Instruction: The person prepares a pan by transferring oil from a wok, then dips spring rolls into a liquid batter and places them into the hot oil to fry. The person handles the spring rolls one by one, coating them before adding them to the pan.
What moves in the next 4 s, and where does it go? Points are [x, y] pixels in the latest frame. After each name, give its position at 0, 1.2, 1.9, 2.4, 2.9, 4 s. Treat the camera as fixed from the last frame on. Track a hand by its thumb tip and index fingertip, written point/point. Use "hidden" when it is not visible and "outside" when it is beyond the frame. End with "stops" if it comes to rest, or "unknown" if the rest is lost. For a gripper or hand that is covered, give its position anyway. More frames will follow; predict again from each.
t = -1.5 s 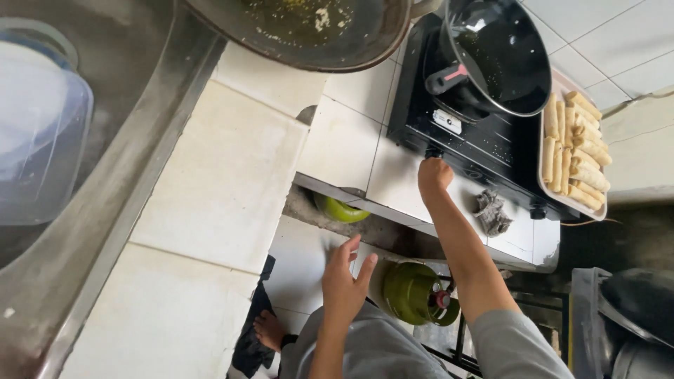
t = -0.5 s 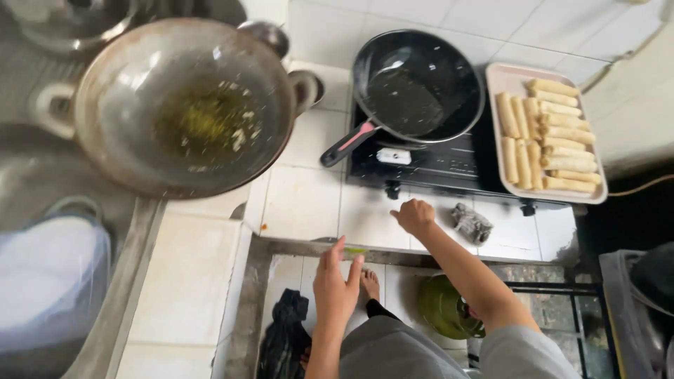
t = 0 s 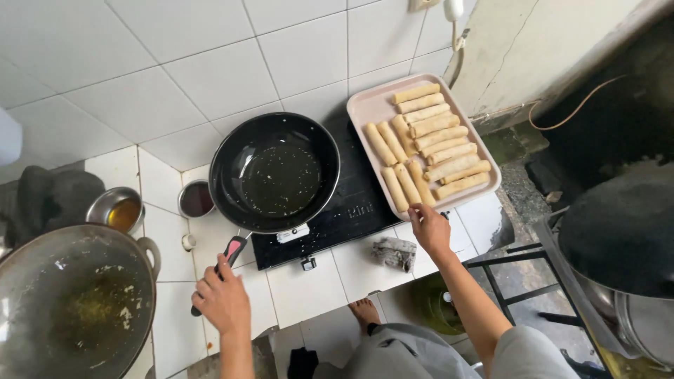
left hand: [239, 277]/[219, 257] [241, 295]/[202, 284] outside outside outside outside
right hand: [410, 210]/[412, 209] [337, 200]/[335, 181] outside outside outside outside

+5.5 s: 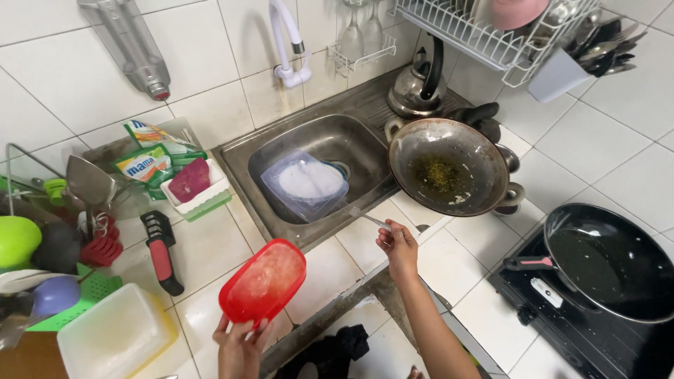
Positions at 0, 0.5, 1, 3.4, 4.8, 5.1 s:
red plastic container: [263, 282] [283, 300] [301, 317] [604, 374] outside outside
metal fork: [371, 219] [311, 180] hidden hidden hidden hidden
spring roll: hidden hidden hidden outside outside [630, 372]
right hand: [395, 224]/[387, 223] [338, 199]/[335, 201] [358, 299]/[340, 292] outside outside outside

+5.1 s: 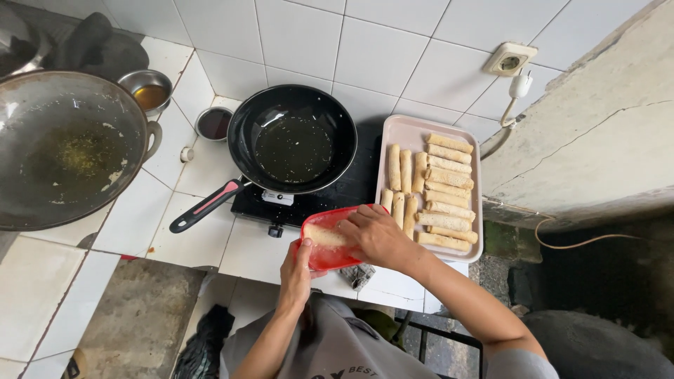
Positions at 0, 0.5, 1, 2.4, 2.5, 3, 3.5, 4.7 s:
red plastic container: [335, 239] [334, 236] [336, 237] [340, 239] [340, 239] [329, 230] [325, 223] [267, 249]
spring roll: [329, 236] [332, 231] [335, 236] [336, 225] [333, 226] [353, 200] [365, 187] [305, 120]
left hand: [307, 239]/[313, 239] [309, 231]/[311, 233] [307, 235]/[316, 236] [301, 238]/[312, 239] [299, 239]/[310, 238] [285, 235]/[298, 233] [280, 230]/[295, 227] [222, 267]/[240, 266]
right hand: [346, 245]/[346, 230] [347, 236]/[351, 228] [360, 239]/[353, 227] [351, 231]/[347, 217] [348, 225]/[341, 215] [363, 194]/[355, 189] [376, 177]/[367, 171] [314, 117]/[314, 112]

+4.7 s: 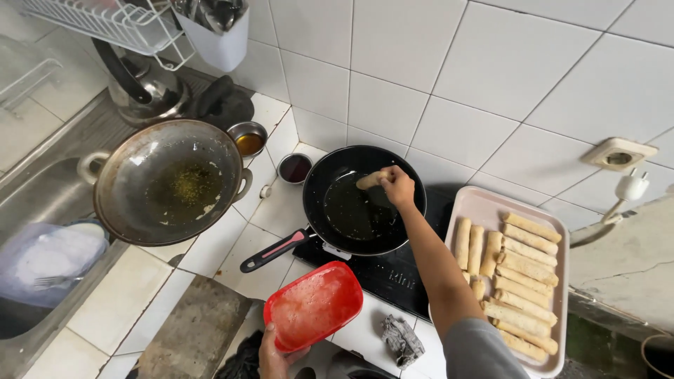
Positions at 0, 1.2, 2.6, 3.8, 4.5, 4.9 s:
red plastic container: [313, 306] [319, 307] [350, 314] [356, 320] [374, 316] [380, 316]
spring roll: [373, 180] [367, 195] stops
spring roll: [517, 320] [517, 320] [493, 313] [483, 282] [374, 317] [374, 316]
left hand: [269, 317]/[285, 316] [273, 319]/[291, 310] [310, 311]/[325, 308] [314, 319]/[330, 315] [335, 314]/[349, 309] [342, 311]/[355, 310]
right hand: [382, 178]/[382, 172] [410, 167]/[417, 154] [495, 321]/[506, 311] [496, 283]/[497, 270] [408, 320]/[406, 315] [399, 295]/[406, 311]

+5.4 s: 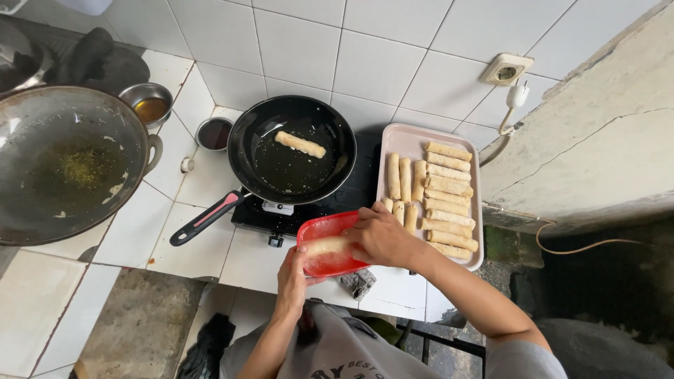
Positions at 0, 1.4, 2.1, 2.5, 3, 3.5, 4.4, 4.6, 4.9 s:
red plastic container: [335, 245] [334, 244] [326, 237] [329, 236] [326, 231] [308, 235] [280, 260] [285, 256] [301, 254]
spring roll: [327, 246] [348, 219] [381, 201] [383, 197] [380, 190] [356, 135] [295, 154] stops
left hand: [303, 247]/[313, 247] [290, 247]/[303, 244] [280, 243]/[298, 238] [282, 241]/[298, 236] [281, 238]/[297, 234] [270, 244]/[280, 244] [239, 269]/[255, 268] [246, 263]/[260, 262] [264, 255]/[276, 256]
right hand: [352, 247]/[356, 242] [361, 214]/[353, 208] [388, 196]/[378, 188] [396, 194]/[384, 181] [390, 191]/[380, 177] [357, 142]/[353, 127] [315, 152]/[325, 149] [370, 150]/[374, 143] [410, 191]/[412, 188]

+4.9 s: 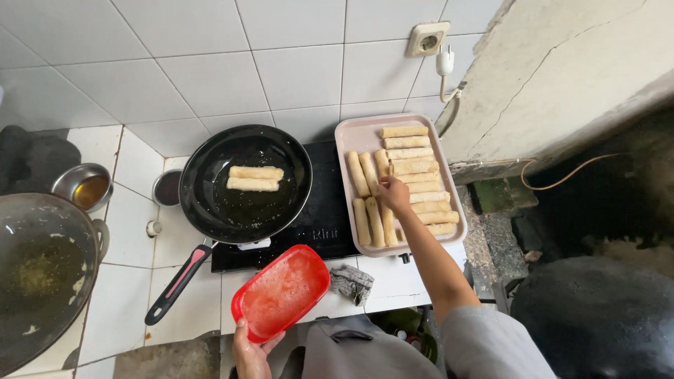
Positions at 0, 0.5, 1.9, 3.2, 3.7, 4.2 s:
red plastic container: [280, 293] [282, 298] [316, 277] [328, 270] [319, 278] [308, 271]
spring roll: [370, 173] [366, 171] [310, 283] hidden [338, 272] [322, 242]
left hand: [240, 309]/[257, 303] [240, 320]/[255, 310] [283, 288]/[298, 283] [289, 288]/[299, 282] [276, 294]/[292, 285] [262, 296]/[280, 281]
right hand: [379, 186]/[380, 181] [360, 182]/[372, 187] [335, 269]/[337, 266] [294, 280]/[306, 283] [329, 254]/[339, 261] [330, 228]/[323, 231]

